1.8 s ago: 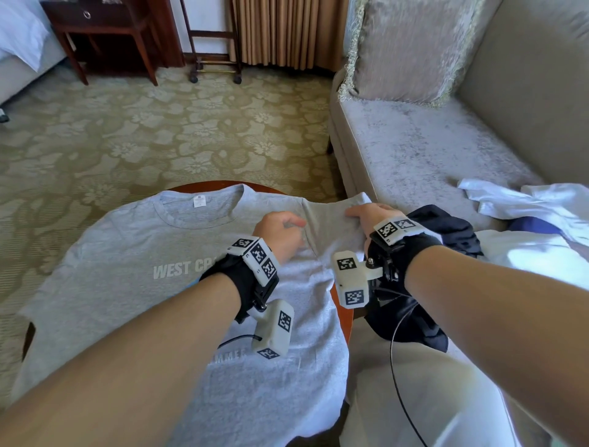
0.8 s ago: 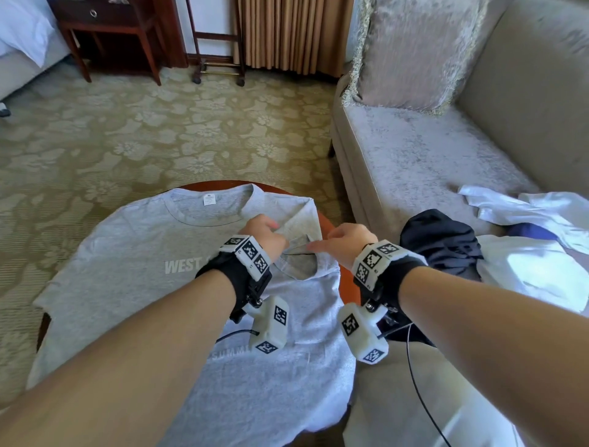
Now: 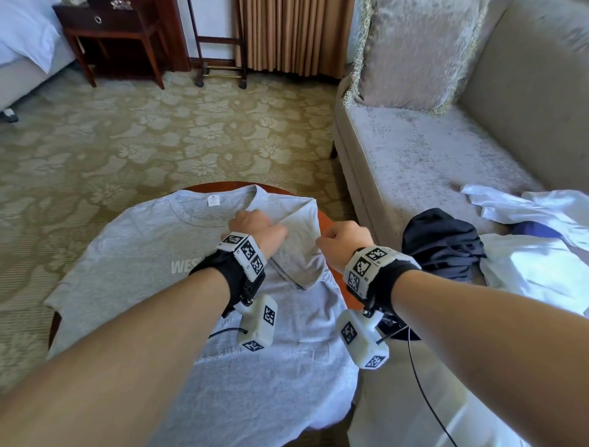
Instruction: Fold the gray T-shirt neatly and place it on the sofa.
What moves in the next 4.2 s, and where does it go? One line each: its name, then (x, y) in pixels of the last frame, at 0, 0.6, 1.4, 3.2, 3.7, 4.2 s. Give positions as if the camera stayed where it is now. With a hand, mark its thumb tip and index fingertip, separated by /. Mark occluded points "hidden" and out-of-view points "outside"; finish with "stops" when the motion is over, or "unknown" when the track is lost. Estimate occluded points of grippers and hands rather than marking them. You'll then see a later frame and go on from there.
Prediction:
gray T-shirt: (225, 323) (225, 320) (223, 337) (206, 330) (216, 332) (223, 329)
left hand: (283, 233)/(272, 234) (298, 261)/(300, 221) (55, 279)/(77, 288) (82, 284)/(72, 279) (103, 280)/(105, 273) (106, 252)/(136, 232)
right hand: (323, 239)/(324, 246) (304, 260)/(310, 228) (94, 278)/(111, 243) (154, 238)/(154, 239) (165, 240)/(188, 219) (89, 327)/(128, 247)

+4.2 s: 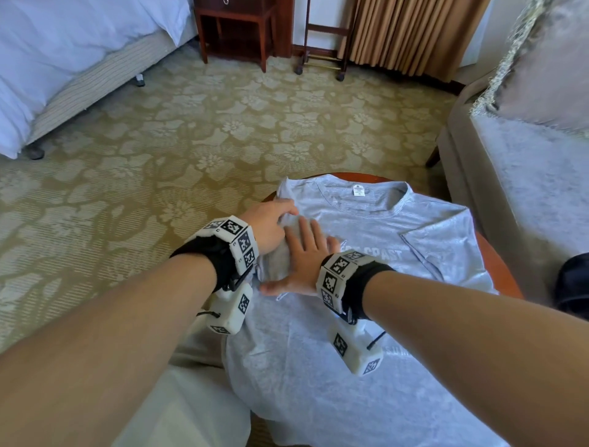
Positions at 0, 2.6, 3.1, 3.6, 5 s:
gray T-shirt: (377, 327) (377, 306) (377, 375) (382, 378) (370, 341)
left hand: (275, 223)/(297, 210) (287, 167)/(290, 147) (280, 324)/(271, 297) (322, 297)/(319, 303) (319, 266)/(292, 235)

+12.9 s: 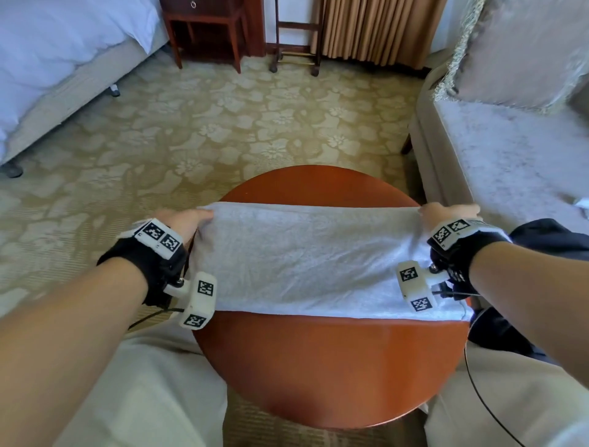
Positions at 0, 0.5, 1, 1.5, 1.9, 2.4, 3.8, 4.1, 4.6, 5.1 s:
gray T-shirt: (318, 261) (316, 260) (318, 251) (318, 261) (318, 261) (306, 256) (349, 330) (353, 338) (362, 347) (362, 379)
left hand: (215, 211)/(203, 228) (266, 251)/(239, 216) (280, 248)/(251, 208) (281, 300)/(248, 249) (276, 254)/(252, 245) (243, 273)/(213, 266) (293, 378)/(276, 367) (284, 357)/(279, 331) (272, 365)/(279, 318) (273, 383)/(299, 339)
right hand: (430, 212)/(455, 214) (363, 245)/(391, 219) (352, 244)/(386, 210) (359, 273)/(389, 239) (335, 269)/(377, 248) (348, 253)/(370, 209) (412, 418)/(414, 430) (436, 401)/(450, 437) (477, 416)/(446, 357) (467, 386)/(500, 380)

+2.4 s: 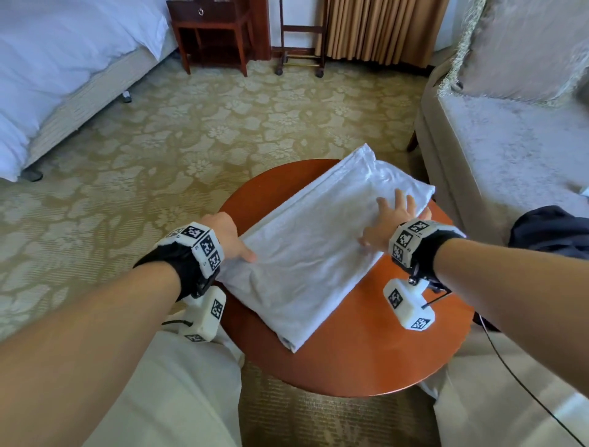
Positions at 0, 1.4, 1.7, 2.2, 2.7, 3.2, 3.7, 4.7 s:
gray T-shirt: (318, 241) (361, 301) (365, 302) (374, 304) (374, 332) (351, 300) (335, 279) (329, 265)
left hand: (259, 257)/(231, 252) (310, 346)/(293, 337) (303, 321)/(297, 300) (293, 323)/(298, 284) (296, 333)/(318, 299) (298, 269)/(305, 244) (292, 229)/(285, 234) (297, 206)/(281, 214)
right hand: (357, 239)/(377, 197) (421, 381)/(423, 392) (443, 360)/(456, 388) (479, 359)/(450, 311) (469, 337)/(500, 331) (417, 266)/(420, 260) (383, 226)/(391, 241) (380, 217)/(388, 229)

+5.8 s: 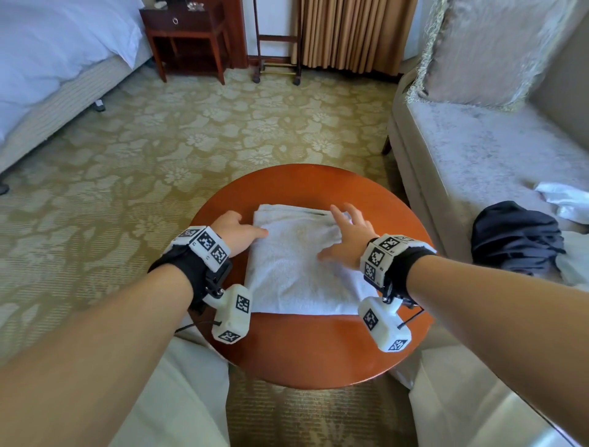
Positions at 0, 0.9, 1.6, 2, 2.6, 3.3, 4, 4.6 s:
gray T-shirt: (304, 262) (309, 295) (312, 286) (315, 273) (311, 252) (304, 265) (305, 272) (315, 283)
left hand: (266, 232)/(240, 217) (271, 313)/(240, 284) (248, 328)/(261, 280) (260, 287)/(257, 278) (257, 237)/(244, 259) (276, 238)/(255, 218) (299, 250)/(282, 232) (295, 263)/(245, 262)
right hand: (318, 254)/(332, 207) (371, 323)/(371, 324) (379, 328)/(368, 302) (369, 288)/(369, 289) (367, 236)/(363, 245) (348, 234)/(375, 219) (318, 260)/(325, 243) (352, 276)/(375, 276)

